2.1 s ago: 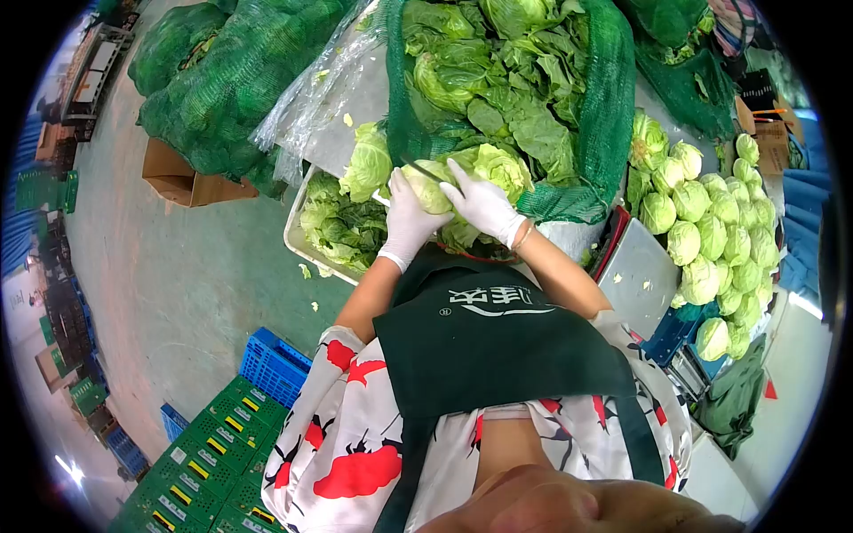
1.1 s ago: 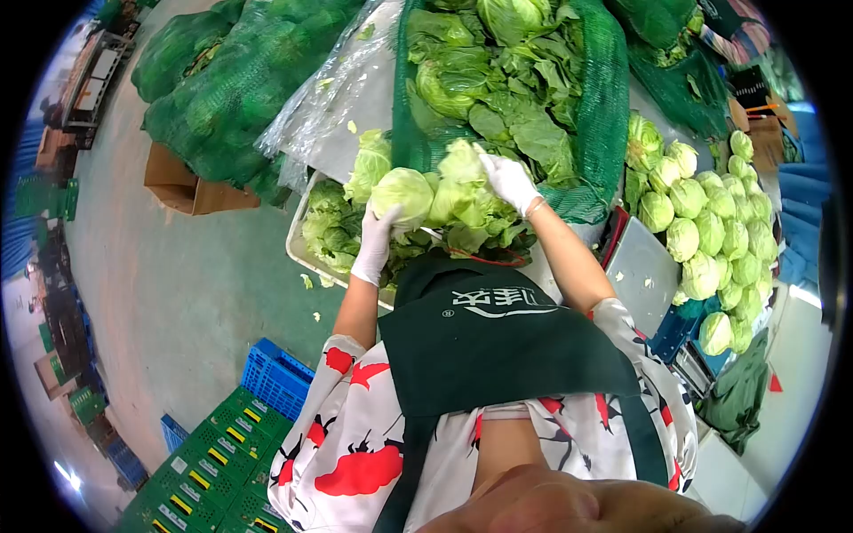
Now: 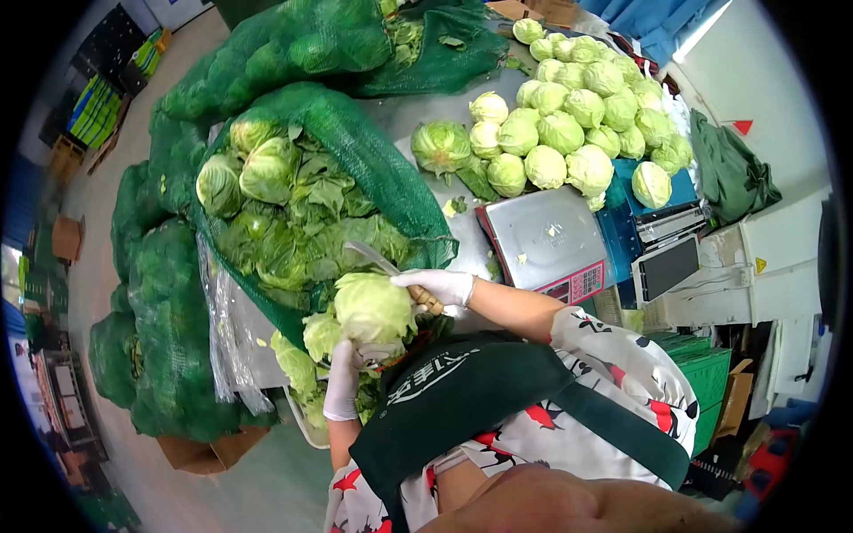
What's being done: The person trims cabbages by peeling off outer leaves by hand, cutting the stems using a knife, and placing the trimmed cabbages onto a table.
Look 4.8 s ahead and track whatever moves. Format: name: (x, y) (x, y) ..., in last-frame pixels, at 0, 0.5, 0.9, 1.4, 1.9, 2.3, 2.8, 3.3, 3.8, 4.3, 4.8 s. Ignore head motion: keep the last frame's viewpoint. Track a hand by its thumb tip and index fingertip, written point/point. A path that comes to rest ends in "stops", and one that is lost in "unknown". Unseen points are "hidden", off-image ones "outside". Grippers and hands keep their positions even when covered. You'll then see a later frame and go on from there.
pale green cabbage: (373, 310) (441, 168) (506, 91) (494, 103) stops
large green cabbage: (441, 147) (441, 147) (441, 147) (441, 147) (441, 147) (441, 147) (445, 144) (431, 141) (331, 322) (333, 319) (336, 306)
knife with wooden handle: (393, 270) (485, 172) hidden hidden hidden (472, 112) (472, 151) (470, 136) (339, 266) (377, 307) (371, 297)
left hand: (347, 338)/(368, 321) (380, 275)/(375, 247) (357, 283)/(344, 262) (361, 285)/(342, 263) (359, 295)/(337, 274) (360, 249)/(345, 219) (442, 108)/(418, 107) (424, 133)/(406, 115) (302, 341)/(312, 328) (348, 330)/(302, 338) (346, 311)/(297, 314)
right hand: (390, 279)/(396, 291) (469, 153)/(460, 156) (498, 92)/(521, 72) (505, 119)/(524, 101) (514, 103)/(522, 104) (472, 129)/(474, 133) (459, 145)/(463, 162) (447, 148)/(457, 139) (334, 277)/(338, 278) (376, 315)/(381, 306) (372, 304)/(378, 297)

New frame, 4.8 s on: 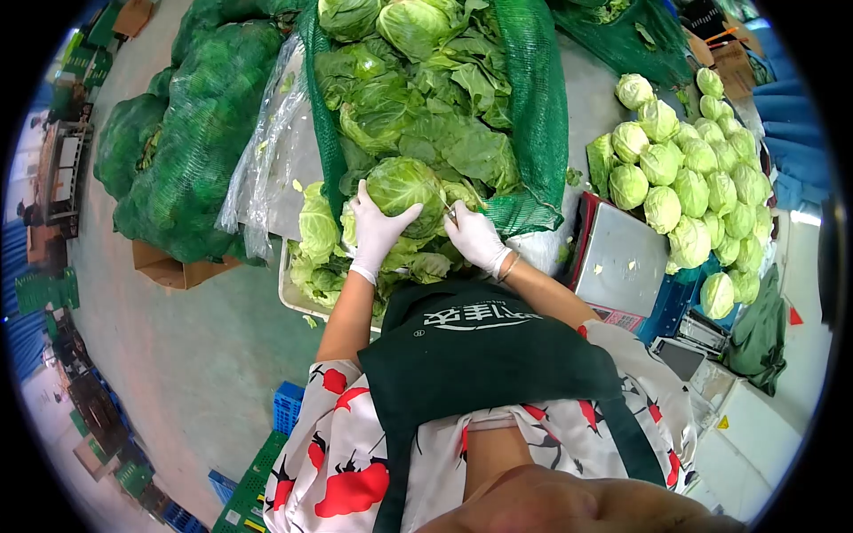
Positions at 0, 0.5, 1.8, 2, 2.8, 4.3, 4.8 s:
large green cabbage: (404, 196) (408, 194) (379, 227) (377, 223) (370, 212) (370, 218) (359, 216)
knife with wooden handle: (449, 211) (450, 196) (386, 210) (373, 213) (373, 204) (398, 199) (355, 211)
left hand: (416, 209)/(358, 181) (424, 205)/(364, 177) (366, 233)/(347, 216) (368, 229)/(348, 210) (357, 221)/(351, 215) (373, 252)/(321, 206) (379, 232)/(323, 223)
right hand: (446, 218)/(456, 214) (447, 216)/(454, 207) (410, 211)/(406, 197) (387, 219)/(382, 188) (383, 212)/(388, 181) (381, 215)/(394, 193) (369, 214)/(368, 181)

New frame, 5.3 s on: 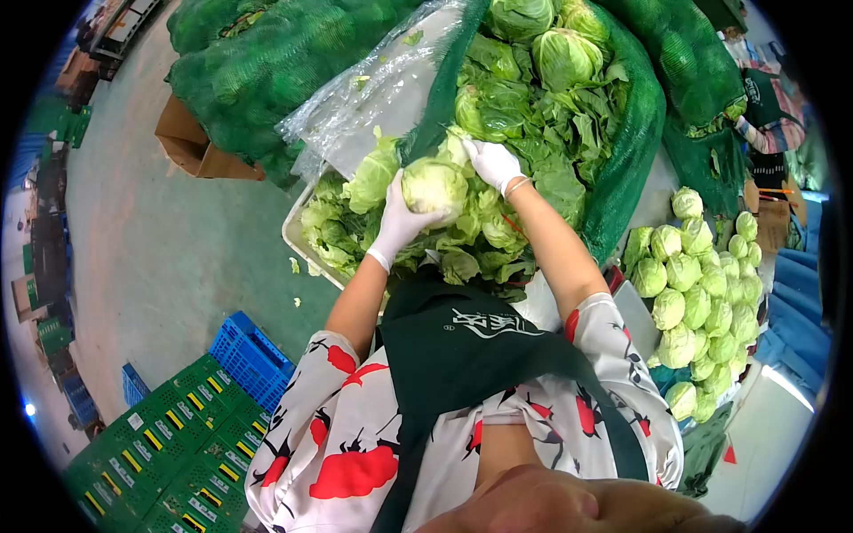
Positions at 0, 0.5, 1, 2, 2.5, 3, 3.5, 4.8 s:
large green cabbage: (433, 191) (396, 227) (429, 202) (418, 206) (408, 203) (397, 202) (403, 184) (477, 225)
knife with wooden handle: (430, 196) (421, 209) (432, 196) (452, 172) (448, 174) (457, 169) (401, 218) (514, 201)
left hand: (442, 214)/(398, 172) (394, 217)/(405, 219) (439, 229)/(394, 179) (427, 235)/(390, 187) (415, 229)/(382, 185) (393, 200)/(381, 179) (373, 179)/(403, 163) (436, 281)/(442, 181)
right hand: (460, 144)/(465, 142) (412, 215)/(426, 211) (465, 195)/(474, 173) (436, 181)/(463, 170) (427, 198)/(455, 167) (442, 193)/(459, 162) (402, 223)/(431, 164) (523, 202)/(481, 197)

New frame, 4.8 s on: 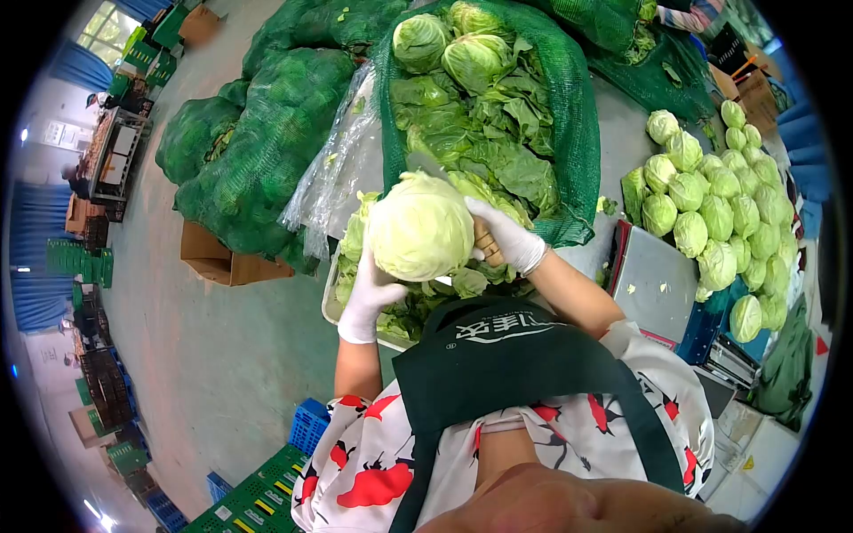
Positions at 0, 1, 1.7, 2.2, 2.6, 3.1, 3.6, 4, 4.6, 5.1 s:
large green cabbage: (421, 229) (513, 252) (750, 250) stops
small green cabbage: hidden hidden hidden hidden hidden (530, 163) (530, 163) (548, 172) (520, 166) (460, 231)
knife with wooden handle: (460, 200) (556, 243) (758, 280) (739, 280) (680, 247) (540, 193) (570, 178) (574, 172) (556, 193) (469, 218)
left hand: (396, 281)/(392, 209) (504, 205)/(524, 204) (474, 196)/(465, 171) (474, 207)/(472, 181) (467, 209)/(458, 183) (476, 228)/(473, 184) (481, 195)/(477, 169) (562, 201)/(541, 160) (504, 228)/(490, 177) (473, 254)/(424, 207)
right hand: (463, 196)/(434, 209) (547, 243)/(546, 257) (762, 266)/(754, 267) (759, 258)/(750, 264) (753, 260)/(749, 273) (529, 199)/(536, 181) (562, 176)/(573, 172) (566, 173)/(567, 184) (545, 198)/(550, 177) (458, 212)/(453, 213)

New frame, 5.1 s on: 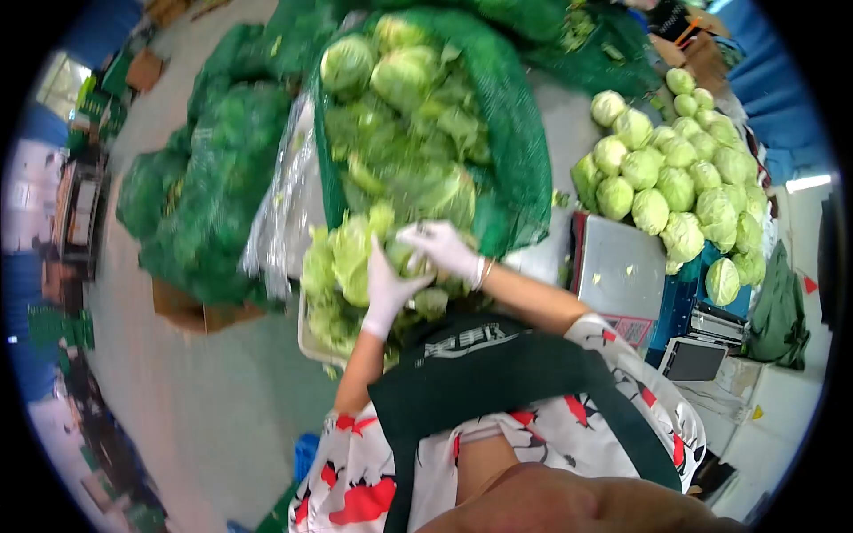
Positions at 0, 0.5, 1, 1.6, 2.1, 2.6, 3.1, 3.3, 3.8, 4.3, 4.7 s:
small green cabbage: (407, 260) (382, 269) (374, 257) (358, 277) (358, 278) (347, 296) (366, 273) (367, 272) (361, 282) (348, 281) (350, 281)
knife with wooden handle: (417, 241) (435, 264) (405, 247) (418, 244) (409, 249) (406, 232) (395, 249) (391, 256) (388, 254) stops
left hand: (429, 275)/(372, 235) (392, 268)/(342, 258) (405, 262)/(355, 237) (369, 283)/(350, 261) (398, 275)/(343, 260) (376, 292)/(335, 290) (408, 283)/(351, 258) (408, 280)/(352, 257) (397, 297)/(345, 271) (387, 294)/(336, 263) (385, 290)/(349, 283)
right hand: (405, 237)/(401, 238) (430, 267)/(431, 254) (421, 257)/(429, 248) (415, 252)/(422, 253) (401, 249)/(421, 255) (403, 236)/(428, 242) (402, 241)/(402, 233) (393, 265)/(404, 237) (399, 242)/(403, 243) (395, 243)/(404, 222) (381, 260)/(375, 236)

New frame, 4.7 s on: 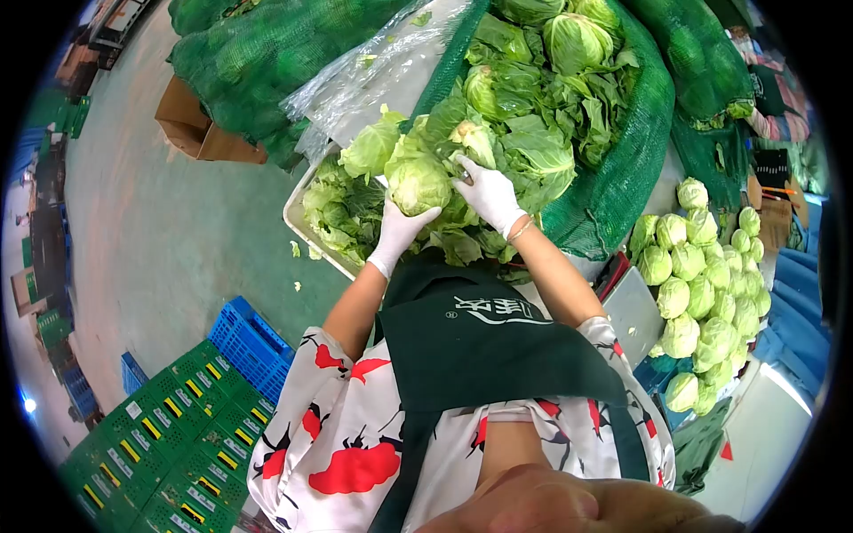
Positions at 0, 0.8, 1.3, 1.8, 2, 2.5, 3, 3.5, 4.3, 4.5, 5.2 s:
small green cabbage: (418, 185) (412, 191) (412, 199) (440, 181) (436, 184) (435, 185) (432, 186) (435, 187) (427, 189) (377, 169) (404, 171)
knife with wooden handle: (460, 173) hidden hidden (446, 174) (449, 167) (442, 168) (437, 174) hidden hidden hidden (507, 155)
left hand: (434, 211)/(395, 182) (422, 215)/(386, 199) (427, 221)/(382, 182) (453, 209)/(409, 157) (452, 212)/(409, 161) (448, 216)/(406, 162) (445, 218)/(403, 166) (446, 217)/(405, 165) (436, 211)/(406, 169) (330, 176)/(375, 155) (348, 160)/(406, 140)
right hand: (452, 181)/(458, 156) (445, 146)/(444, 141) (481, 154)/(481, 147) (453, 184)/(467, 156) (449, 167)/(460, 147) (443, 175)/(456, 147) (441, 180)/(454, 149) (466, 149)/(469, 121) (455, 156)/(455, 152) (457, 163)/(459, 151) (485, 157)/(487, 147)

